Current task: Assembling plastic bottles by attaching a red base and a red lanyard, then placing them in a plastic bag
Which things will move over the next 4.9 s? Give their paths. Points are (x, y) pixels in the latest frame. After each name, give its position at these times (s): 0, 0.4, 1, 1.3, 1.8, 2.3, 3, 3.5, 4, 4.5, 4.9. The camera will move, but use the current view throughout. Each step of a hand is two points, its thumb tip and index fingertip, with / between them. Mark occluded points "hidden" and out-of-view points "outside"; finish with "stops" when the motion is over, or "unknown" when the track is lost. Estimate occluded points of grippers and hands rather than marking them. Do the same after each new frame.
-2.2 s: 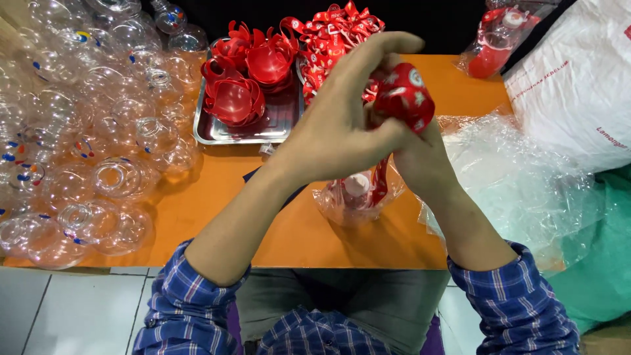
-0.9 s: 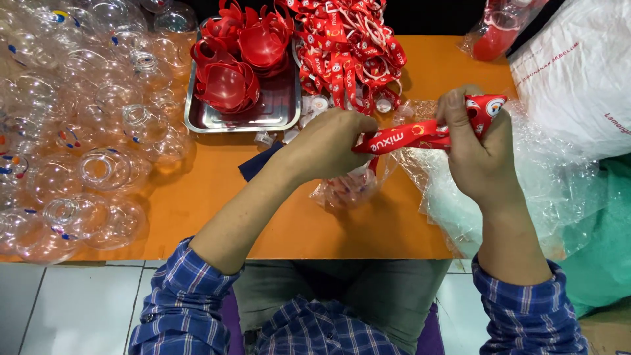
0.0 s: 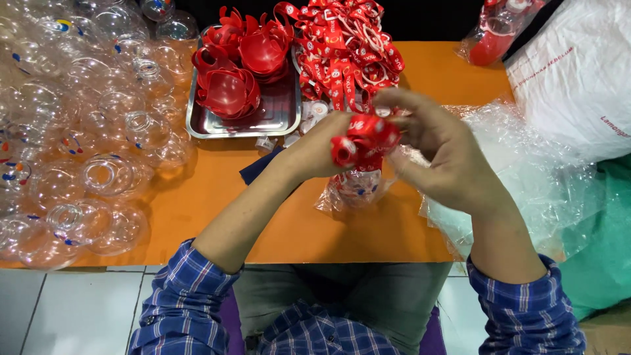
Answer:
red printed lanyard: (365, 140) (364, 163) (372, 144) (369, 158) (379, 130) (404, 136) (376, 146) (354, 136) (349, 144) (349, 137) (354, 139)
clear bottle in plastic bag: (355, 187) (355, 187) (355, 187) (355, 187) (355, 187) (355, 187) (355, 187) (362, 169) (354, 170) (353, 168) (349, 169)
left hand: (364, 152)/(360, 152) (363, 157)/(383, 140) (387, 172)/(383, 117) (357, 150)/(377, 133) (364, 148)/(368, 130) (381, 159)/(387, 126) (361, 148)/(364, 132) (343, 159)/(340, 118) (337, 154)/(334, 141) (328, 144)/(334, 122) (343, 151)/(335, 142)
right hand: (387, 151)/(376, 99) (375, 168)/(365, 128) (373, 147)/(371, 132) (388, 144)/(381, 135) (381, 140)/(377, 134) (405, 137)/(401, 113) (372, 160)/(378, 135) (382, 147)/(374, 139) (371, 151)/(354, 142) (371, 138)/(363, 143) (370, 135)/(359, 135)

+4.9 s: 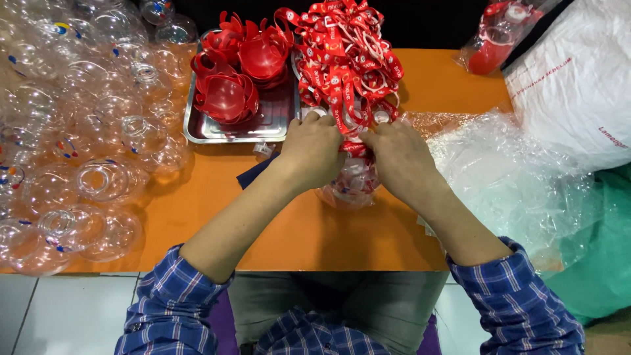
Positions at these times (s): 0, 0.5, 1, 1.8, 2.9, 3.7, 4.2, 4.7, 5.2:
red printed lanyard: (354, 148) (354, 152) (350, 150) (355, 151) (337, 153) (353, 148) (354, 147) (361, 147) (371, 145)
clear bottle in plastic bag: (349, 182) (348, 182) (346, 181) (349, 182) (340, 181) (333, 179) (327, 179) (335, 177) (343, 180)
left hand: (343, 159)/(335, 150) (343, 147)/(339, 158) (334, 143)/(327, 154) (341, 152)/(342, 152) (319, 157)/(331, 146) (315, 147)/(320, 149) (326, 146)/(328, 151) (346, 151)/(346, 144) (368, 155)/(366, 143)
right hand: (371, 144)/(359, 143) (360, 158)/(349, 141) (358, 153)/(350, 148) (367, 155)/(363, 150) (351, 153)/(340, 143) (324, 195)/(327, 161) (323, 199)/(332, 172) (391, 147)/(389, 133) (366, 176)/(377, 142)

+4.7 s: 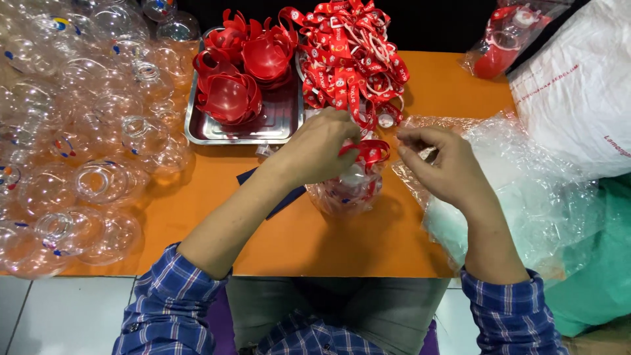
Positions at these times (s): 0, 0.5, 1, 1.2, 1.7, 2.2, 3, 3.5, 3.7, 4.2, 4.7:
red printed lanyard: (367, 153) (377, 150) (378, 154) (378, 162) (379, 169) (377, 171) (357, 157) (359, 162) (357, 163) (354, 165) (341, 153)
clear bottle in plastic bag: (346, 188) (345, 191) (346, 192) (345, 192) (346, 195) (356, 194) (343, 184) (344, 188) (344, 188) (345, 187) (335, 178)
left hand: (352, 157)/(352, 150) (373, 161)/(371, 148) (373, 163)/(382, 144) (371, 158)/(374, 156) (371, 166)/(367, 164) (358, 146)/(363, 139) (333, 161)/(336, 153) (327, 165)/(331, 159) (328, 158)/(329, 155) (318, 157)/(323, 153) (330, 176)/(336, 151)
right hand: (398, 155)/(396, 140) (371, 182)/(382, 148) (380, 175)/(379, 143) (369, 179)/(372, 145) (389, 163)/(385, 163) (397, 165)/(395, 169) (374, 164)/(368, 152) (374, 169)/(370, 161) (373, 170)/(371, 165) (381, 175)/(379, 172) (353, 208)/(359, 158)

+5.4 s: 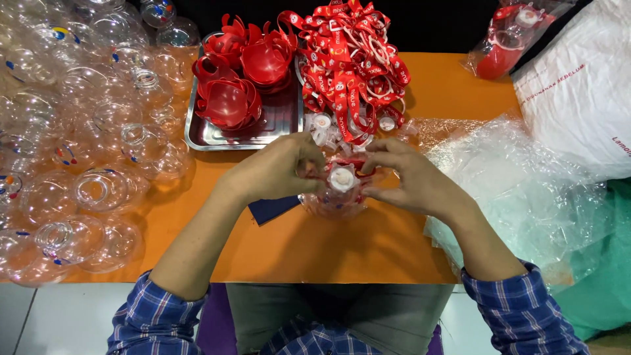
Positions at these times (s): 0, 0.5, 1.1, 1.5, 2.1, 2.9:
red printed lanyard: (345, 165) (345, 161) (342, 166) (348, 168) (481, 83) (470, 13)
clear bottle in plastic bag: (337, 188) (339, 190) (337, 191) (341, 187) (462, 103) (456, 38)
left hand: (320, 186)/(323, 177) (314, 190)/(320, 167) (317, 179)/(320, 162) (317, 172)/(324, 166) (454, 57)/(453, 60) outside
right hand: (365, 196)/(369, 179) (362, 196)/(360, 178) (359, 202)/(372, 197) (370, 188)/(373, 186) (518, 78)/(521, 74) (487, 53)/(493, 48)

